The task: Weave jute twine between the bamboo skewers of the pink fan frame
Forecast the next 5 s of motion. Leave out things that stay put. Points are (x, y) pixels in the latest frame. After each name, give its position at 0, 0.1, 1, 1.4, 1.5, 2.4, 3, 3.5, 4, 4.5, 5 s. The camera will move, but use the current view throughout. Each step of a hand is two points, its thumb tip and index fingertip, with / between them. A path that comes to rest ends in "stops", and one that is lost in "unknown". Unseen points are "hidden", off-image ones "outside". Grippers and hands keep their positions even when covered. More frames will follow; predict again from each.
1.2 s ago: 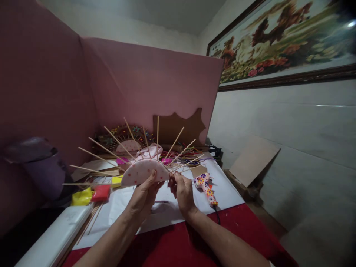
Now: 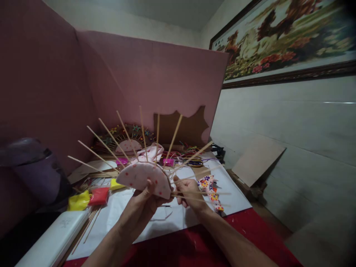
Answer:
pink fan frame with bamboo skewers: (146, 176) (151, 181) (168, 194) (168, 194) (169, 194) (173, 201) (142, 173) (135, 171) (135, 171) (126, 170) (139, 172)
jute twine: (175, 182) (180, 180) (178, 178) (182, 180) (181, 180) (179, 181) (167, 182) (161, 191) (169, 180) (180, 187) (182, 189)
left hand: (154, 179)/(160, 175) (158, 186)/(165, 182) (177, 200)/(179, 192) (176, 201)/(180, 192) (177, 200)/(180, 191) (182, 211)/(183, 202) (151, 176)/(153, 174) (145, 173)/(148, 169) (144, 173)/(146, 174) (137, 171)/(141, 170) (148, 175)/(152, 181)
right hand: (172, 178)/(175, 192) (180, 171)/(180, 182) (201, 168)/(181, 182) (204, 163)/(186, 183) (204, 164)/(187, 185) (204, 163)/(185, 184) (170, 190)/(166, 185) (159, 202)/(160, 210) (171, 183)/(173, 190) (194, 165)/(196, 173) (197, 160)/(198, 163)

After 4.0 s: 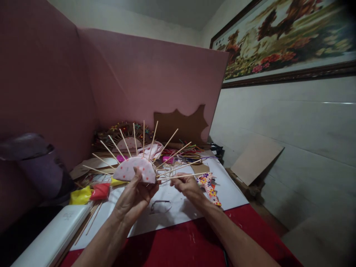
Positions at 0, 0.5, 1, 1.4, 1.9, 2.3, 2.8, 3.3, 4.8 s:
pink fan frame with bamboo skewers: (136, 167) (127, 166) (140, 168) (139, 170) (145, 174) (148, 175) (135, 172) (135, 171) (155, 177)
jute twine: (168, 176) (179, 182) (181, 184) (181, 188) (174, 193) (169, 187) (161, 187) (159, 182) (175, 177)
left hand: (144, 169)/(146, 170) (138, 167)/(141, 166) (148, 171)/(152, 176) (148, 172)/(150, 176) (145, 173)/(153, 176) (150, 175)/(156, 177) (143, 173)/(147, 173) (144, 172)/(145, 169) (166, 188)/(167, 187)
right hand: (170, 179)/(172, 186) (193, 162)/(194, 169) (196, 157)/(197, 160) (202, 156)/(201, 158) (172, 174)/(172, 179) (166, 183)/(168, 190) (166, 190)/(161, 186) (167, 198)/(157, 187) (175, 174)/(176, 179)

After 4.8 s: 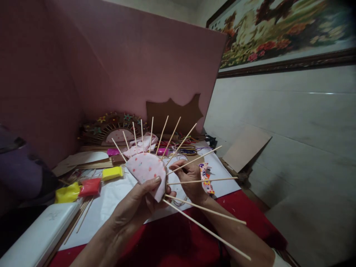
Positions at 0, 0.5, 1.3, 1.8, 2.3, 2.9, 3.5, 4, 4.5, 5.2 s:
pink fan frame with bamboo skewers: (149, 171) (141, 167) (147, 170) (144, 168) (141, 167) (146, 171) (146, 169) (144, 168) (144, 169) (149, 172)
jute twine: (170, 169) (179, 177) (173, 180) (167, 174) (165, 174) (173, 180) (182, 169) (180, 172) (180, 172) (182, 174)
left hand: (161, 181)/(162, 180) (154, 175)/(156, 172) (154, 178)/(159, 177) (154, 177)/(158, 175) (152, 176)/(155, 169) (152, 174)/(158, 173) (159, 184)/(158, 180) (155, 181)/(155, 178) (156, 182)/(156, 179) (157, 185)/(156, 181)
right hand: (170, 166)/(171, 171) (194, 153)/(194, 162) (172, 162)/(179, 169) (166, 172)/(169, 179) (165, 175)/(169, 181) (171, 166)/(174, 171) (211, 144)/(215, 154) (202, 145)/(210, 152) (201, 148)/(210, 154) (207, 143)/(214, 152)

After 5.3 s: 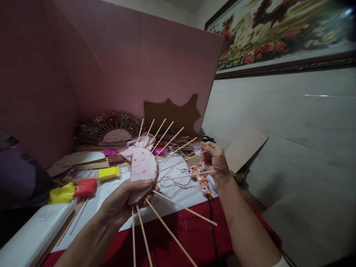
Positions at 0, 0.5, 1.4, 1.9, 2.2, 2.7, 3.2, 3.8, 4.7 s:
pink fan frame with bamboo skewers: (143, 170) (145, 170) (142, 173) (137, 168) (139, 169) (148, 177) (149, 178) (154, 188) (145, 192)
jute twine: (179, 172) (169, 180) (161, 178) (161, 175) (170, 177) (179, 169) (182, 170) (185, 175) (165, 174)
left hand: (152, 184)/(152, 179) (151, 179)/(153, 177) (143, 170)/(147, 168) (141, 170)/(145, 163) (146, 173)/(149, 163) (153, 181)/(158, 174) (155, 184)/(159, 176) (160, 192)/(162, 185) (150, 181)/(156, 175)
right hand: (201, 144)/(207, 151) (167, 168)/(170, 174) (162, 177)/(164, 180) (165, 173)/(166, 178) (172, 166)/(174, 170) (185, 152)/(186, 156) (198, 143)/(200, 150) (205, 146)/(209, 150) (161, 172)/(163, 177)

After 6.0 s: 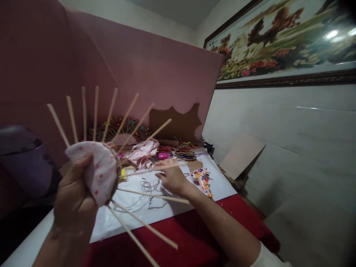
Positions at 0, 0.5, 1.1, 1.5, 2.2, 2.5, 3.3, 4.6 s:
pink fan frame with bamboo skewers: (99, 168) (143, 192) (156, 200) (157, 205) (154, 203) (157, 212) (155, 214) (159, 221)
jute twine: (146, 187) (161, 178) (169, 171) (169, 171) (188, 167) (187, 175) (161, 181) (168, 172)
left hand: (92, 157)/(93, 142) (148, 178)/(151, 176) (165, 187)/(169, 185) (165, 195)/(167, 189) (166, 191)/(166, 188) (169, 201)/(172, 197) (165, 201)/(168, 194) (166, 201)/(169, 194)
right hand: (153, 174)/(149, 172) (159, 173)/(162, 181) (165, 165)/(166, 171) (167, 163)/(166, 170) (206, 145)/(207, 154) (206, 144)/(205, 150) (160, 173)/(164, 177) (173, 158)/(175, 164)

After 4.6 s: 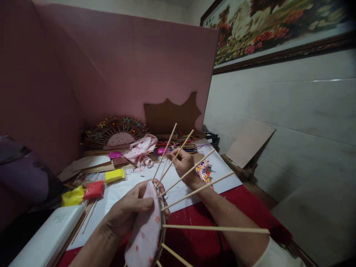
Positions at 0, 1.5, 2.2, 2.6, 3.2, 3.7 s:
jute twine: (163, 169) (175, 157) (160, 178) (162, 168) (168, 163) (162, 165)
left hand: (154, 202)/(160, 193) (162, 201)/(161, 193) (157, 206)/(164, 195) (156, 198)/(153, 182) (151, 201)/(155, 164) (147, 202)/(150, 185)
right hand: (167, 154)/(171, 159) (191, 131)/(193, 134) (158, 170)/(160, 172) (166, 162)/(167, 166) (172, 154)/(173, 159) (170, 155)/(172, 161)

